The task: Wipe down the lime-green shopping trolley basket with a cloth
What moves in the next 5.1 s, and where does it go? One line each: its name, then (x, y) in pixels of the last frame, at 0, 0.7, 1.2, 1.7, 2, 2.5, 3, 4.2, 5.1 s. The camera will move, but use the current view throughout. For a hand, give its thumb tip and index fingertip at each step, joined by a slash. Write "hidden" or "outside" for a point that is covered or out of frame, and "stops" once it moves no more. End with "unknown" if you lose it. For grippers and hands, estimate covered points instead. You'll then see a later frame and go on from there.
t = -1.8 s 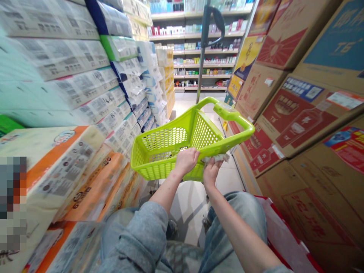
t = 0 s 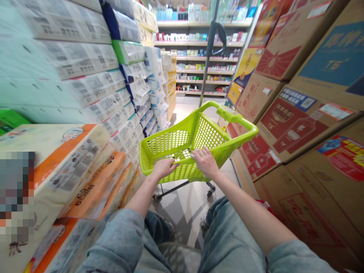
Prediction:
crumpled white cleaning cloth: (195, 154) (217, 146) (204, 150) (188, 154) (199, 153) (198, 152) (209, 150) (193, 159) (199, 156)
right hand: (193, 157)/(192, 153) (217, 146)/(216, 142) (204, 152)/(202, 148) (190, 159)/(187, 155) (202, 158)/(197, 152) (200, 157)/(197, 151) (213, 156)/(208, 150) (198, 165)/(191, 157) (199, 156)/(195, 152)

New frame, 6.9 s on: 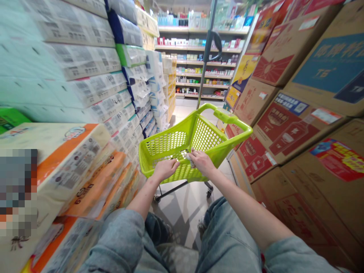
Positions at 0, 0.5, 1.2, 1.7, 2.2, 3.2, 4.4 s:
crumpled white cleaning cloth: (190, 159) (179, 162) (214, 150) (195, 158) (206, 163) (211, 166) (203, 151)
right hand: (192, 161)/(188, 156) (180, 164)/(177, 160) (215, 150)/(211, 145) (197, 160)/(193, 156) (209, 161)/(207, 159) (213, 166)/(210, 161) (202, 152)/(201, 149)

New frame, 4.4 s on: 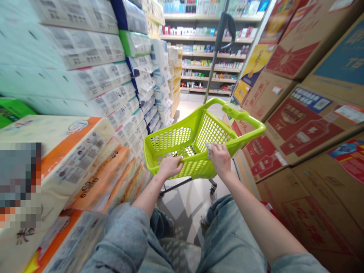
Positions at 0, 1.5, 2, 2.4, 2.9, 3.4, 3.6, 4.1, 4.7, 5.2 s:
crumpled white cleaning cloth: (209, 149) (211, 146) (187, 155) (204, 156) (198, 161) (213, 162) (204, 168) (209, 168) (207, 172) (210, 172)
left hand: (182, 163)/(180, 164) (174, 163)/(169, 165) (177, 161)/(172, 164) (191, 163)/(187, 168) (191, 164)/(187, 168) (190, 165)/(186, 164) (192, 163)/(188, 164) (190, 165)/(187, 168) stops
right hand: (209, 149)/(208, 146) (212, 147)/(208, 141) (191, 158)/(186, 150) (205, 155)/(201, 147) (204, 158)/(199, 151) (216, 160)/(213, 155) (205, 166)/(202, 162) (212, 162)/(211, 158) stops

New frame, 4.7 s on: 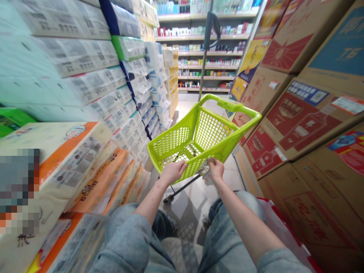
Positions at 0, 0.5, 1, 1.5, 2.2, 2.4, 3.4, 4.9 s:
crumpled white cleaning cloth: (205, 171) (209, 171) (213, 168) (210, 168) (202, 173) (202, 174) (200, 171) (194, 177)
right hand: (209, 159)/(209, 159) (211, 159)/(210, 160) (214, 158)/(213, 158) (210, 159)/(209, 158) (203, 166)/(202, 162) (204, 166)/(201, 165) (201, 164)/(199, 162) (195, 168)/(193, 167)

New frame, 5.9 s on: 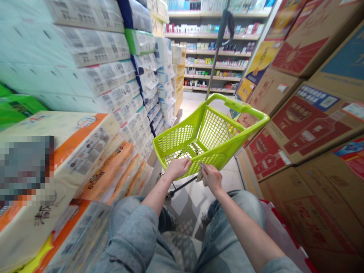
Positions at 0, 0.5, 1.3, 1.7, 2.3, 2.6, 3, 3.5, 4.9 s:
crumpled white cleaning cloth: (201, 175) (198, 176) (201, 179) (200, 174) (216, 157) (212, 154) (206, 155) (229, 142) (218, 153)
right hand: (203, 168)/(200, 164) (198, 168)/(196, 166) (202, 169)/(199, 167) (201, 167)/(197, 164) (221, 153)/(219, 148) (214, 148)/(212, 146) (207, 148)/(207, 149) (235, 135)/(232, 134) (221, 148)/(219, 148)

